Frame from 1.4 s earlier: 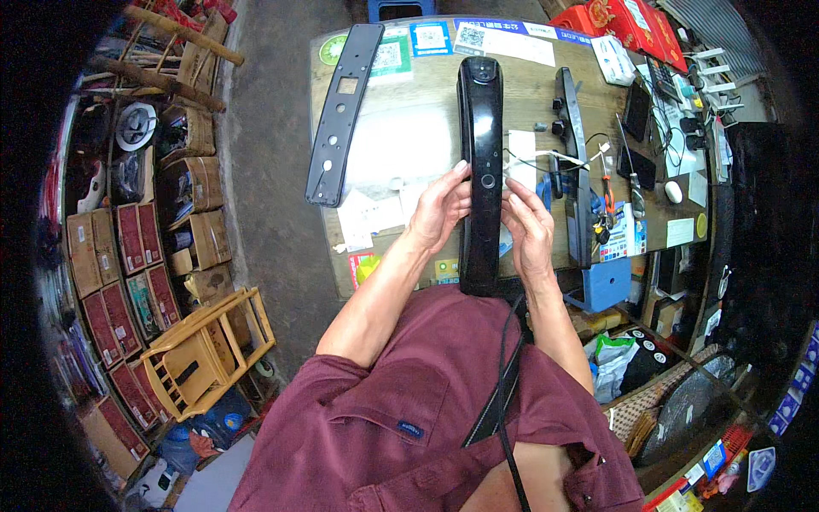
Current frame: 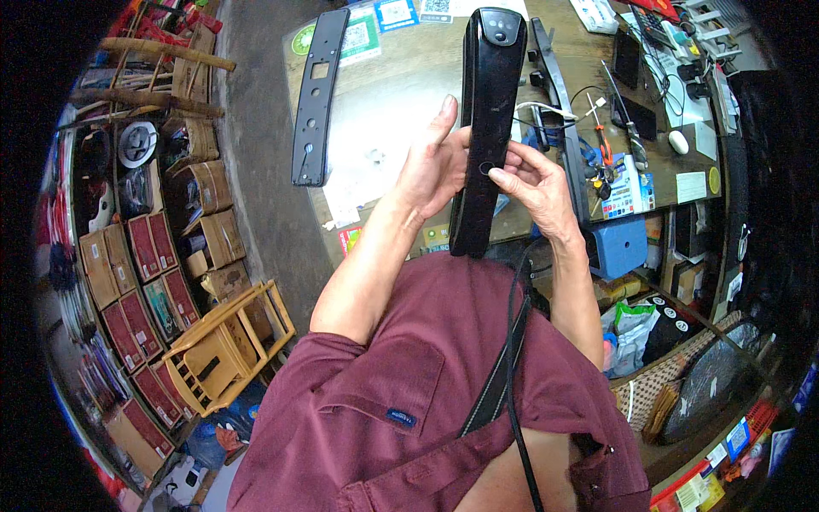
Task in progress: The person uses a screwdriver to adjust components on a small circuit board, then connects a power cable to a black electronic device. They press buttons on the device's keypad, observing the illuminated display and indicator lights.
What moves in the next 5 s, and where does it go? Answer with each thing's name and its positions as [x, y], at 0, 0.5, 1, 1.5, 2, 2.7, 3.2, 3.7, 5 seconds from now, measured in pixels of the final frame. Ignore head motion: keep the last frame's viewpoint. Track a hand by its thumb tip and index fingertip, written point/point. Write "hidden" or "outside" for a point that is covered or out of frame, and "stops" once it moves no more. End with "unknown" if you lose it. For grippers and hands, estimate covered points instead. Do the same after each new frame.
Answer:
black smart lock keypad panel: [490, 131] [491, 129] [490, 129] [489, 128] [488, 129] [485, 128] [483, 129] [477, 126] [457, 124]
left hand: [440, 97]/[509, 137] [448, 99]/[511, 135] [447, 100]/[510, 136] [447, 99]/[508, 136] [448, 100]/[508, 136] [443, 102]/[504, 135] [442, 103]/[502, 135] [438, 102]/[498, 135] [416, 100]/[477, 126]
right hand: [493, 176]/[497, 142] [487, 168]/[493, 144] [486, 168]/[492, 143] [486, 167]/[491, 142] [498, 184]/[503, 142] [495, 186]/[502, 143] [491, 189]/[501, 142] [488, 189]/[501, 140] [481, 206]/[487, 168]

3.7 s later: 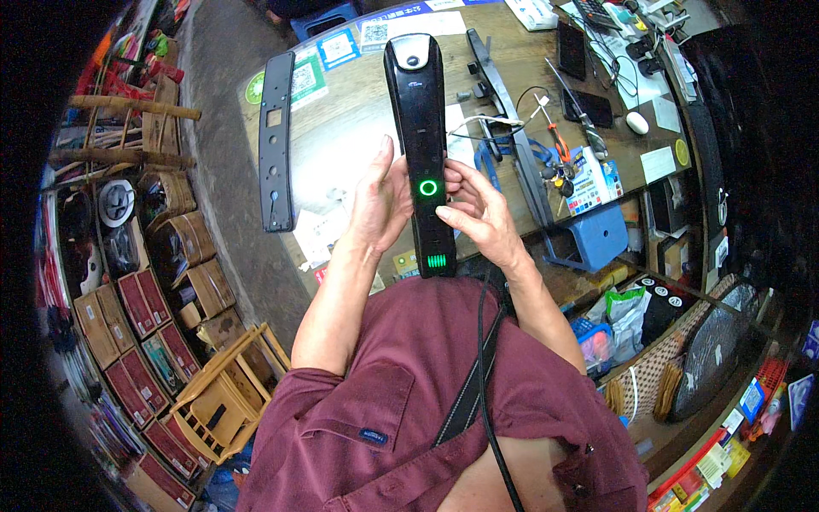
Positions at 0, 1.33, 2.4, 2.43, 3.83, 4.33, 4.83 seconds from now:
black smart lock keypad panel: [422, 152] [404, 153] [410, 154] [410, 153] [416, 152] stops
left hand: [380, 137]/[444, 157] [358, 138]/[424, 151] [364, 134]/[431, 145] [364, 134]/[431, 145] [374, 128]/[438, 140] stops
right hand: [441, 212]/[449, 161] [439, 229]/[441, 190] [446, 226]/[446, 194] [446, 225]/[446, 194] [435, 154]/[434, 130] [444, 141]/[434, 133] [428, 125]/[425, 132]

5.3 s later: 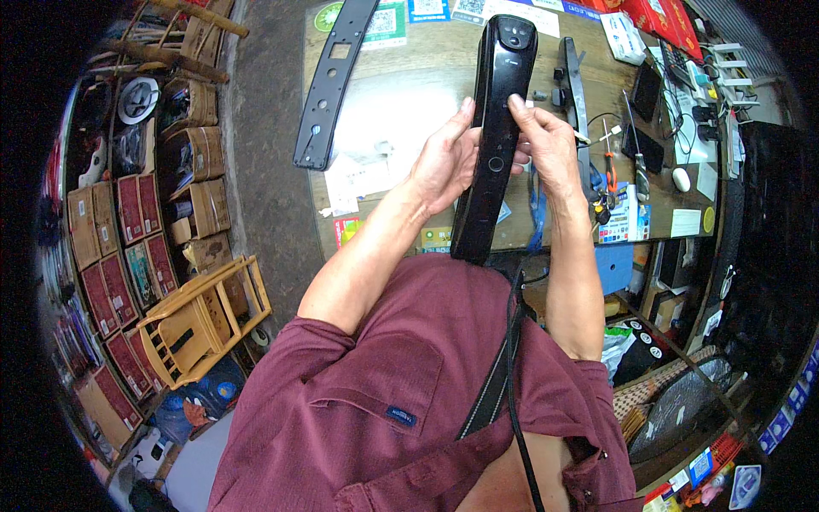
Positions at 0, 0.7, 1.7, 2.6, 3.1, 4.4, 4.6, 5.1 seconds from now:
right hand: [514, 103]/[504, 125] [526, 112]/[518, 115] [533, 74]/[550, 59] [586, 66]/[591, 59] [524, 121]/[522, 108] [512, 150]/[523, 108] [519, 157]/[521, 108] [522, 162]/[525, 111]

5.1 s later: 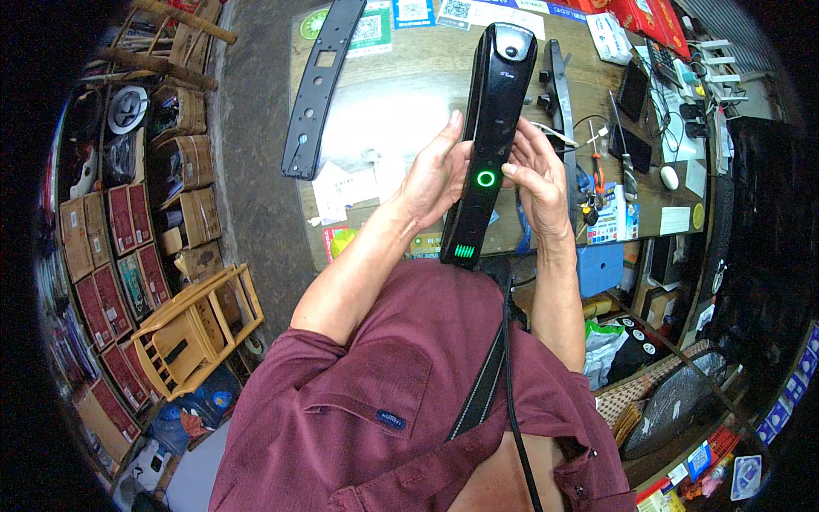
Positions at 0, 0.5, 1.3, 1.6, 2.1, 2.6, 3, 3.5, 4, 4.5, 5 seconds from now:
left hand: [447, 111]/[508, 150] [450, 113]/[506, 148] [454, 110]/[513, 149] [453, 109]/[513, 149] [453, 111]/[513, 151] [454, 110]/[515, 151] [458, 117]/[515, 153] [466, 127]/[511, 153] stops
right hand: [507, 168]/[511, 115] [507, 167]/[510, 116] [508, 126]/[506, 115] [513, 121]/[506, 119] [513, 131]/[507, 118] [516, 131]/[509, 122] [527, 129]/[511, 118] [528, 136]/[512, 125] [530, 138]/[513, 128] [511, 126]/[504, 129] [512, 125]/[507, 126]

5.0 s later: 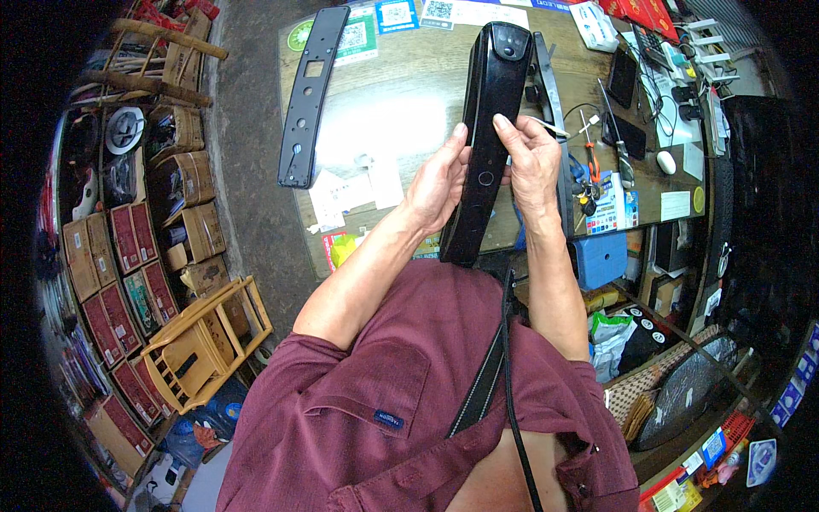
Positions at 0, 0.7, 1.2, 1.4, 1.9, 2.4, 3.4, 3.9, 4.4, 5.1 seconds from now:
left hand: [457, 126]/[500, 151] [453, 124]/[496, 156] [452, 116]/[488, 142] [470, 121]/[510, 143] stops
right hand: [498, 119]/[494, 121] [518, 124]/[503, 121] [518, 125]/[503, 120] [519, 133]/[503, 128] [529, 145]/[511, 139] [516, 118]/[507, 123] [520, 93]/[519, 134] [492, 127]/[505, 136] [526, 104]/[512, 136] [501, 125]/[501, 141]

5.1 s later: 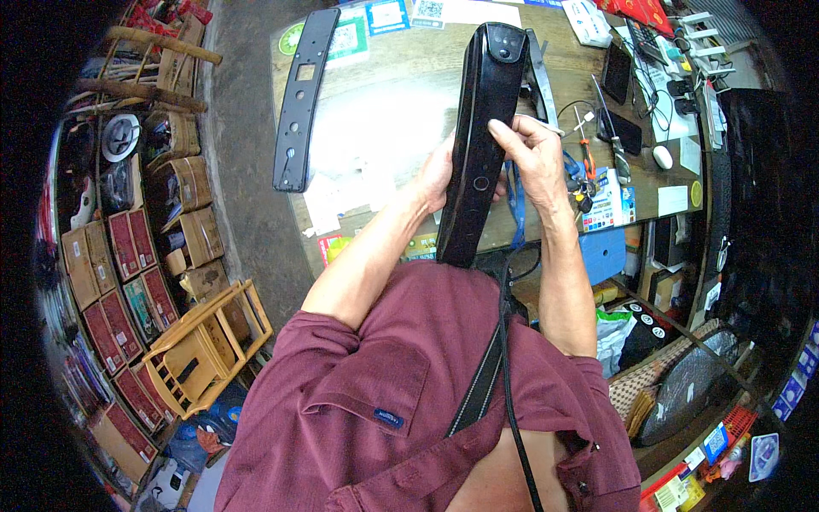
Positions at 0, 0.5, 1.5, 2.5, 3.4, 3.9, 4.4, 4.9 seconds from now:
left hand: [465, 125]/[501, 152] [464, 123]/[506, 150] [465, 125]/[504, 156] [464, 136]/[496, 164] [463, 129]/[497, 144] stops
right hand: [493, 124]/[493, 140] [511, 126]/[506, 146] [556, 115]/[561, 111] [568, 64]/[580, 54] [490, 152]/[495, 136] [479, 158]/[490, 138] [474, 153]/[491, 134] [495, 152]/[499, 138]

